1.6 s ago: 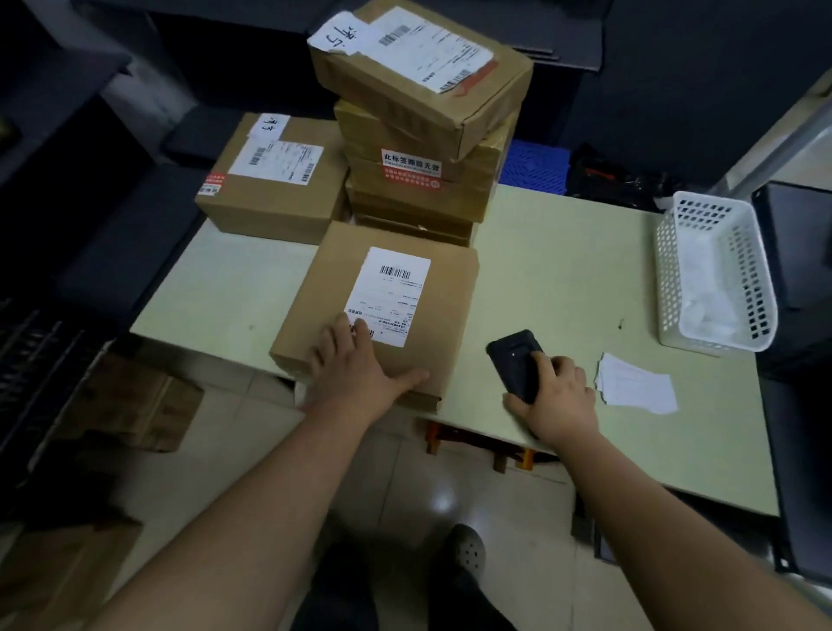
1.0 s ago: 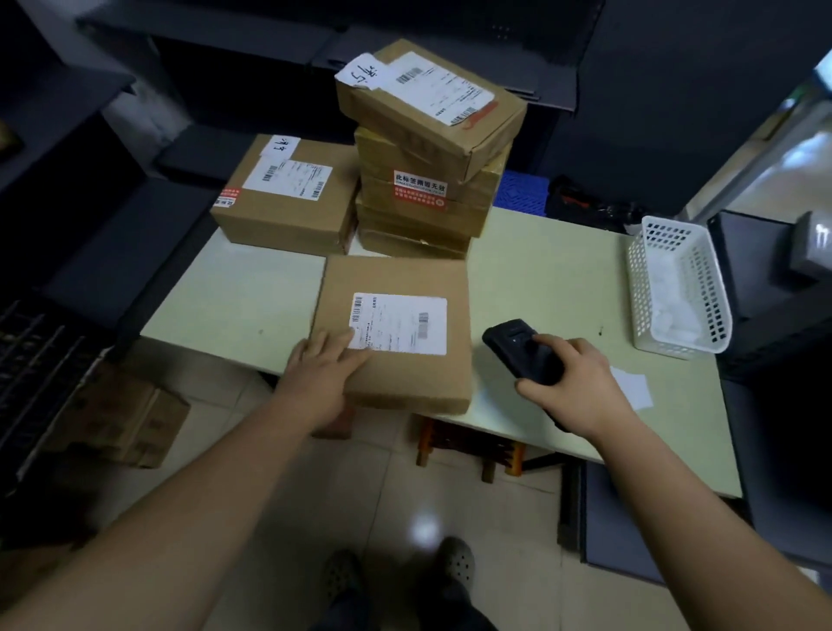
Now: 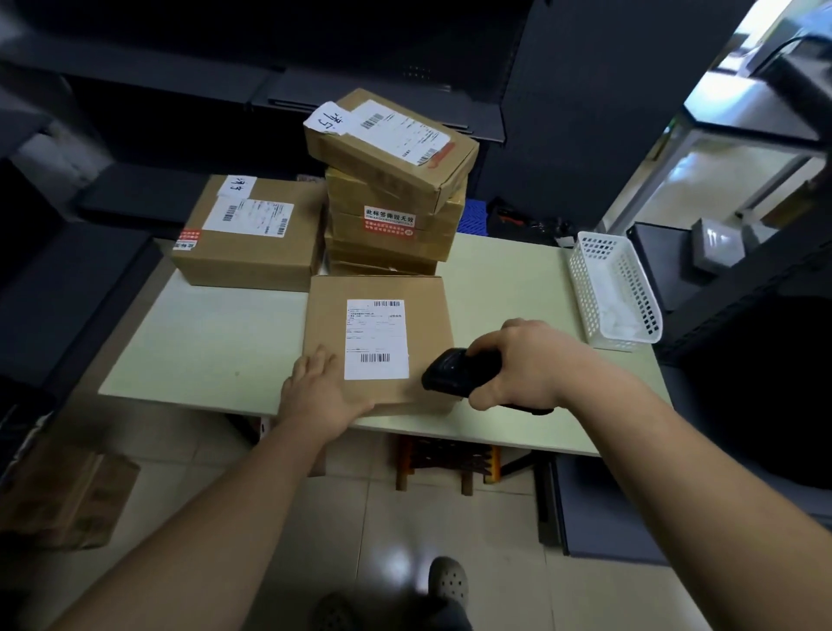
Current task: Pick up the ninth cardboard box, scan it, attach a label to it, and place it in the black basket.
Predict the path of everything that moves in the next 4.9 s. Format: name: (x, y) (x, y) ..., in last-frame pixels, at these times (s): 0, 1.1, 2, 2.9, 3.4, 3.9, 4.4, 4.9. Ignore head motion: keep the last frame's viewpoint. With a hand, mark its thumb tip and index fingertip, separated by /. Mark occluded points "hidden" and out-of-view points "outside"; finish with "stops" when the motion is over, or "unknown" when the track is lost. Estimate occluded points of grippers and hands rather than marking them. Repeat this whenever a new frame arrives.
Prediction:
brown cardboard box with shipping label: (377, 338) (469, 330) stops
black handheld scanner: (474, 377) (506, 387) stops
white adhesive label: hidden (567, 377) (533, 316) (512, 206) (524, 196) (582, 179) (602, 185) (603, 187)
left hand: (373, 395)/(335, 349) (471, 350)/(449, 324) (519, 306)/(494, 279) (516, 200)/(526, 172) (541, 200)/(534, 171) (564, 188)/(585, 162) (584, 195)/(608, 172) (586, 197)/(618, 169)
right hand: (468, 398)/(460, 350) (574, 365)/(589, 354) (537, 316)/(536, 316) (521, 197)/(509, 203) (545, 199)/(548, 189) (591, 203)/(569, 188) (599, 211)/(599, 208) (598, 214)/(602, 213)

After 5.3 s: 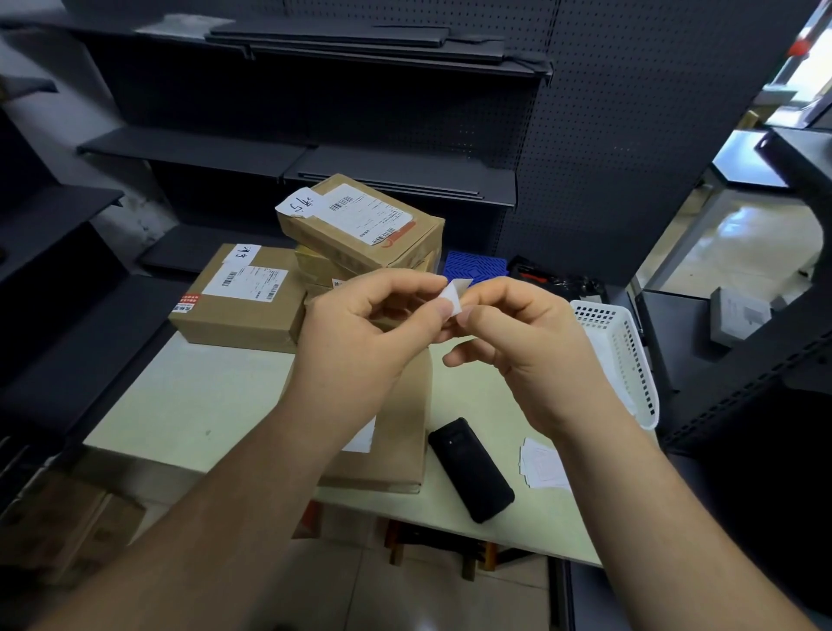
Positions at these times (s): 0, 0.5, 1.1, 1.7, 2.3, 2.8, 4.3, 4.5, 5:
white adhesive label: (452, 295) (454, 289) (460, 292) (468, 296) (443, 301) (411, 278) (485, 320) (449, 334) (363, 380)
left hand: (444, 304)/(454, 279) (448, 294)/(460, 278) (450, 301)/(463, 279) (456, 312)/(467, 298) (430, 310)/(444, 301) (402, 287)/(408, 292) (476, 321)/(482, 322) (473, 359)/(473, 344) (333, 370)/(337, 376)
right hand: (459, 316)/(453, 320) (464, 312)/(458, 316) (468, 315)/(465, 319) (465, 317)/(466, 321) (443, 306)/(441, 317) (413, 289)/(410, 285) (535, 323)/(517, 336) (469, 329)/(459, 333) (385, 376)/(378, 377)

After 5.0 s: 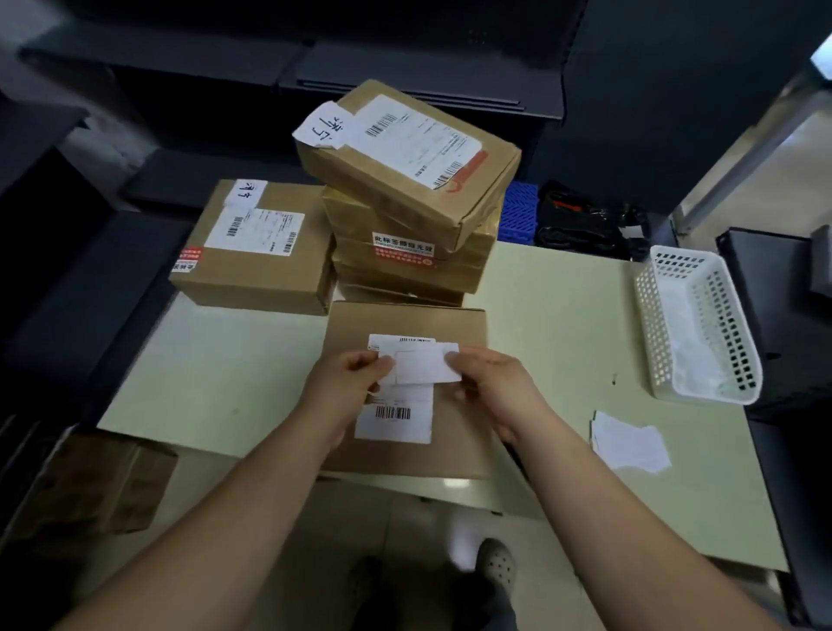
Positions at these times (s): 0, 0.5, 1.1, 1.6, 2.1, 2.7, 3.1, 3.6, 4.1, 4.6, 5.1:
brown cardboard box with shipping label: (403, 390) (403, 390) (403, 390) (403, 390) (397, 398) (153, 535) outside outside outside outside outside
white adhesive label: (420, 363) (419, 318) (419, 322) outside stops
left hand: (386, 355)/(389, 359) (389, 309)/(392, 316) (392, 316)/(387, 316) (376, 339)/(375, 314) (351, 478)/(330, 419) outside/(42, 562) outside outside outside outside outside
right hand: (449, 359)/(439, 359) (448, 312)/(449, 321) (451, 318)/(463, 313) (460, 357)/(472, 340) (451, 471)/(465, 422) (317, 561)/(325, 442) outside outside outside outside outside

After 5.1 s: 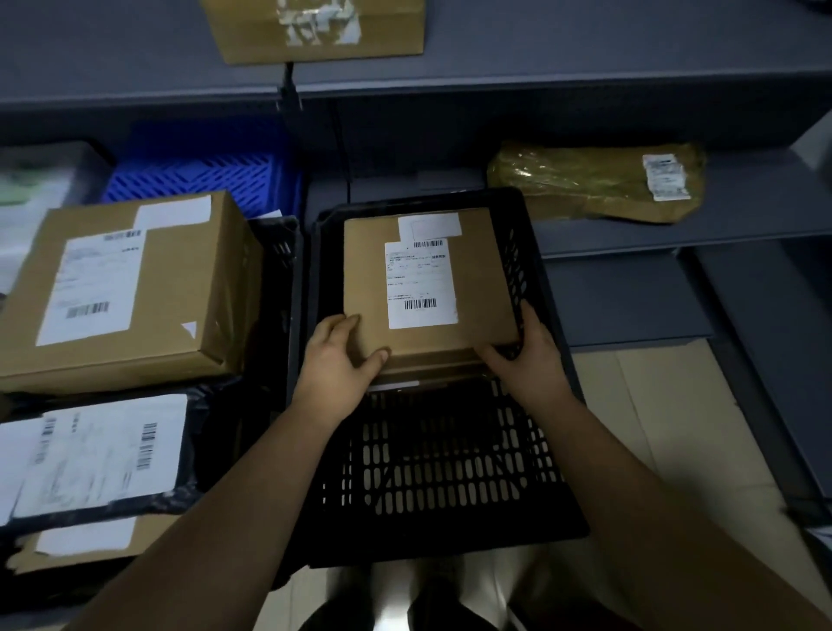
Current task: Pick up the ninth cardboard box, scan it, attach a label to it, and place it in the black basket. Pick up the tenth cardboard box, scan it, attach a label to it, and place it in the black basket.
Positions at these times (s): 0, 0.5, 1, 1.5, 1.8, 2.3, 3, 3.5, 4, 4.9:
brown cardboard box with shipping label: (426, 286) (373, 391) hidden hidden hidden hidden hidden hidden hidden hidden
left hand: (384, 352)/(356, 317) outside/(671, 539) unknown
right hand: (474, 345)/(519, 298) outside unknown

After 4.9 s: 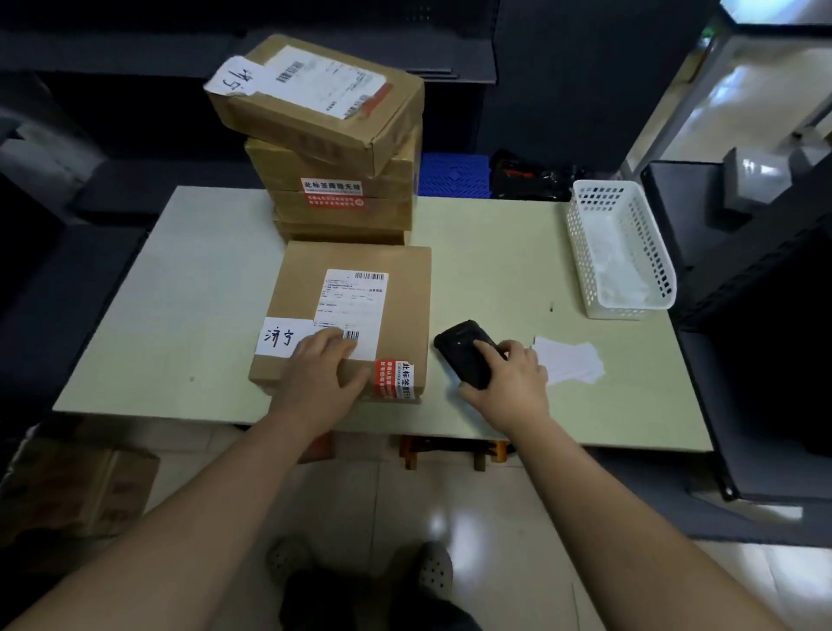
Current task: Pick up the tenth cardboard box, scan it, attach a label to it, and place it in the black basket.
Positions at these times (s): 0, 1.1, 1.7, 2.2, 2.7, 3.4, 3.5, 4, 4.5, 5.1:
white adhesive label: (569, 360) (579, 348) (413, 237) (412, 222) (431, 221) (451, 199) (450, 199) (441, 194) (469, 177) (395, 158)
left hand: (364, 366)/(352, 339) (418, 349)/(409, 322) (362, 230)/(351, 203) (400, 229)/(399, 196) (451, 226)/(469, 184) (443, 203)/(469, 169) (443, 206)/(468, 170) (437, 201)/(457, 165) (452, 186)/(461, 169) (371, 148)/(387, 142)
right hand: (461, 386)/(479, 343) (596, 349)/(594, 351) (458, 237)/(448, 239) (432, 225)/(446, 232) (459, 210)/(477, 229) (463, 223)/(456, 226) (466, 225)/(458, 228) (457, 213)/(448, 221) (468, 197)/(465, 205) (394, 149)/(391, 166)

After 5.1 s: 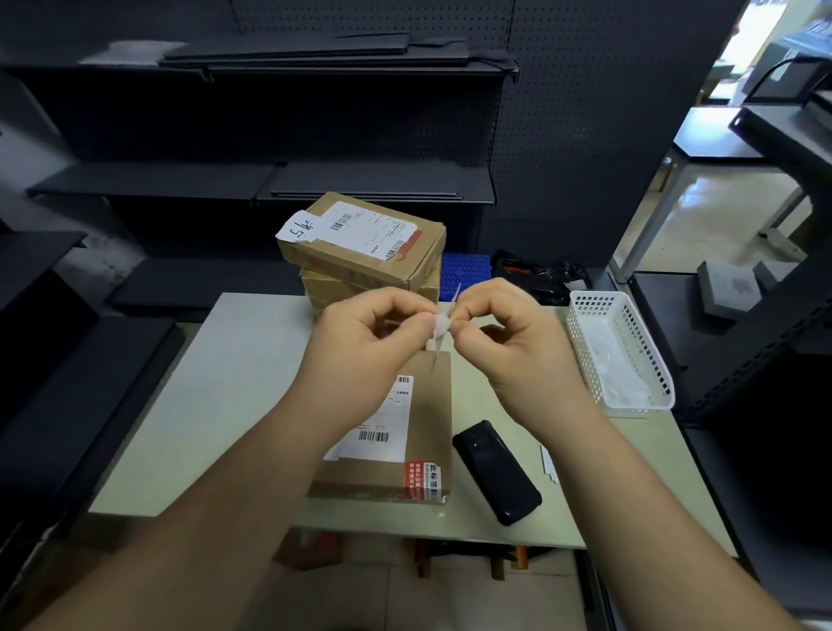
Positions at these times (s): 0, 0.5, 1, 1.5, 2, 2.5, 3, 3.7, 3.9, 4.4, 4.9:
cardboard box with red sticker and handwritten note: (390, 423) (390, 423) (390, 423) (390, 423) (390, 423) (390, 423) (390, 423) (390, 423) (390, 423) (390, 423) (355, 425)
white adhesive label: (445, 319) (501, 295) (573, 314) (532, 336) (455, 352) (382, 382) (383, 364) stops
translucent label backing paper: hidden (481, 317) (623, 340) (617, 339) hidden hidden hidden hidden hidden hidden hidden
left hand: (430, 317)/(443, 314) (481, 293)/(491, 296) (541, 306)/(550, 306) (521, 335)/(529, 336) (462, 375)/(436, 342) (349, 374)/(355, 377) (357, 355)/(348, 351) (366, 357)/(358, 354) (374, 371)/(378, 362) (355, 389)/(347, 360) (326, 489)/(313, 447)
right hand: (452, 326)/(448, 335) (502, 300)/(501, 299) (643, 355)/(640, 355) (636, 352)/(629, 345) (478, 353)/(466, 346) (404, 389)/(404, 381) (408, 363)/(411, 370) (419, 359)/(425, 364) (392, 371)/(393, 358) (421, 382)/(440, 361) (409, 488)/(420, 447)

